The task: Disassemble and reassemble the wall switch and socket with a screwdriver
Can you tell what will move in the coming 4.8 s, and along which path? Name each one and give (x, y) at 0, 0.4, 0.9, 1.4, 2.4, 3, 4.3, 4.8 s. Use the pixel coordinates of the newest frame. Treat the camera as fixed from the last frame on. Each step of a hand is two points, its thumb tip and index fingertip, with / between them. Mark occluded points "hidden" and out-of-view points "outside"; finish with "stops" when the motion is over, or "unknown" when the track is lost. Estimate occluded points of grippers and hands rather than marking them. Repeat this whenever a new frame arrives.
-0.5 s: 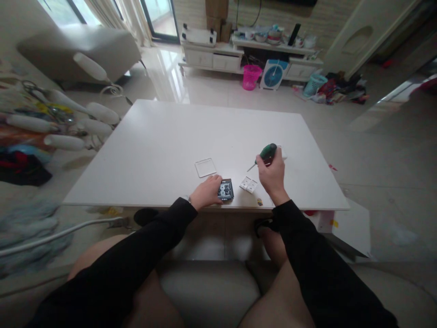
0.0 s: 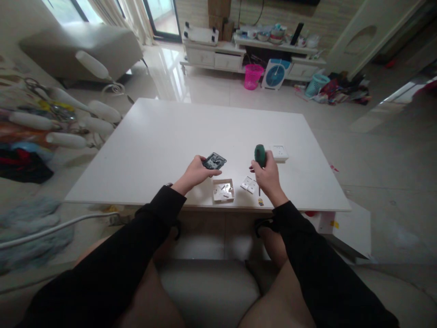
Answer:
green-handled screwdriver: (260, 158) (236, 184) (242, 174) (241, 168) (241, 176) (233, 178) (284, 155) (277, 155)
black socket module: (214, 161) (204, 162) (197, 152) (194, 149) (202, 157) (209, 172) (220, 186) (221, 187)
white socket back box: (223, 190) (221, 191) (223, 182) (222, 171) (219, 182) (214, 187) (220, 197) (220, 197)
left hand: (221, 173)/(208, 163) (212, 172)/(201, 163) (206, 160)/(193, 155) (204, 159)/(189, 151) (204, 172)/(196, 152) (206, 186)/(207, 167) (219, 198)/(221, 182) (221, 198)/(221, 184)
right hand: (254, 162)/(257, 158) (233, 189)/(237, 191) (236, 179)/(239, 183) (240, 169)/(239, 169) (232, 178)/(237, 182) (228, 180)/(232, 185) (277, 151)/(282, 149) (270, 154)/(276, 150)

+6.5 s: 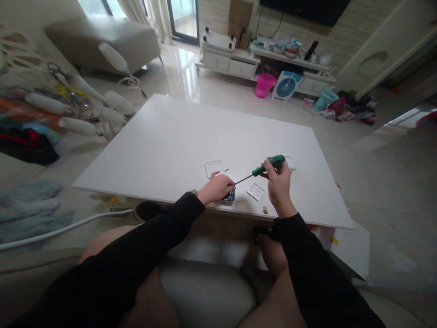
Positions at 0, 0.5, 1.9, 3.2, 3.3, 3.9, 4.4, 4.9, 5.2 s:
green-handled screwdriver: (269, 165) (263, 164) (266, 165) (256, 170) (253, 170) (246, 172) (245, 170) stops
left hand: (233, 187)/(232, 192) (239, 190)/(236, 191) (229, 200)/(231, 187) (229, 196)/(234, 187) (228, 198)/(233, 187) (228, 204)/(230, 189) (228, 204)/(230, 190) (229, 204)/(231, 188) (232, 196)/(239, 179)
right hand: (265, 160)/(268, 160) (252, 166)/(261, 153) (254, 166)/(263, 156) (244, 173)/(252, 161) (242, 174)/(250, 162) (236, 176)/(242, 165) (238, 175)/(242, 155) (239, 175)/(241, 160) (241, 175)/(240, 162)

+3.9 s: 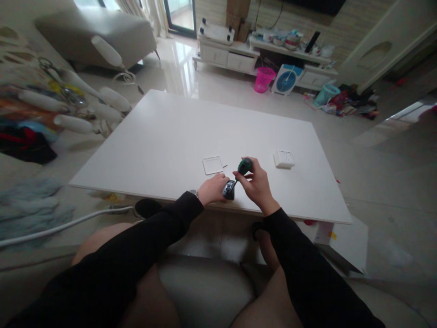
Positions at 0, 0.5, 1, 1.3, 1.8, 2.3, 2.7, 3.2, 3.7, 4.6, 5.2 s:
left hand: (227, 200)/(228, 186) (227, 201)/(228, 186) (228, 201)/(230, 185) (230, 192)/(237, 175) (241, 176)/(246, 159) (240, 177)/(250, 165) (244, 175)/(251, 169) (242, 173)/(250, 166) (245, 176)/(249, 171) (241, 175)/(248, 165) (243, 170)/(252, 162)
right hand: (233, 172)/(240, 161) (236, 171)/(240, 151) (237, 171)/(238, 156) (238, 171)/(237, 158) (237, 174)/(242, 161) (228, 200)/(229, 183) (228, 201)/(228, 181) (226, 200)/(226, 180) (226, 200)/(226, 180) stops

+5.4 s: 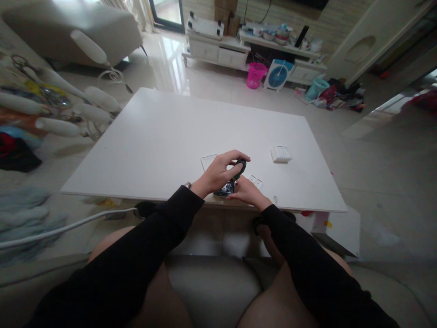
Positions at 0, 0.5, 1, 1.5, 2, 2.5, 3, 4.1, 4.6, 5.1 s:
green-handled screwdriver: (240, 168) (239, 169) (237, 166) (237, 169) (240, 166) (242, 167) (241, 167) (237, 173) (240, 173) (244, 175)
left hand: (244, 165)/(251, 163) (248, 169)/(250, 166) (248, 167)/(250, 167) (238, 163)/(248, 167) (247, 163)/(253, 155) (259, 169)/(253, 168) (257, 163)/(255, 162) (247, 166)/(239, 169) (252, 160)/(246, 175) (257, 168)/(245, 171)

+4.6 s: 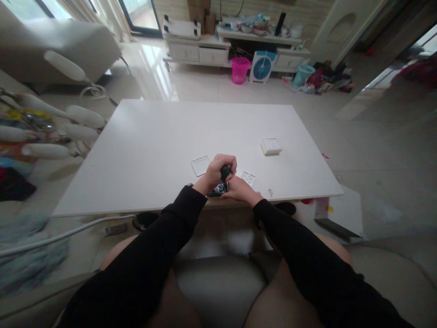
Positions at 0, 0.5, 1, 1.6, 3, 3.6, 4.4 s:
green-handled screwdriver: (225, 172) (229, 174) (236, 170) (228, 169) (234, 165) (230, 171) (226, 172)
left hand: (235, 157)/(231, 173) (241, 165)/(231, 170) (238, 148)/(238, 166) (236, 154)/(230, 162) (231, 142)/(236, 164) (241, 163)/(236, 171) (237, 161)/(229, 173)

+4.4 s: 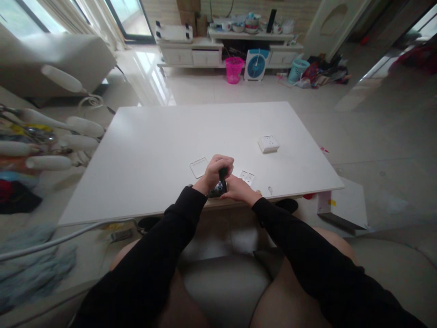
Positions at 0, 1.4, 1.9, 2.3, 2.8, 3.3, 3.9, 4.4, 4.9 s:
green-handled screwdriver: (223, 173) (231, 174) (223, 171) (227, 175) (228, 175) (226, 174) (211, 164) (193, 165) (196, 158)
left hand: (233, 161)/(226, 174) (237, 158)/(233, 176) (232, 158)/(227, 175) (236, 166)/(230, 180) (236, 166)/(230, 180) (234, 164)/(229, 178) (219, 150)/(215, 169) (201, 150)/(197, 168) (192, 144)/(199, 158)

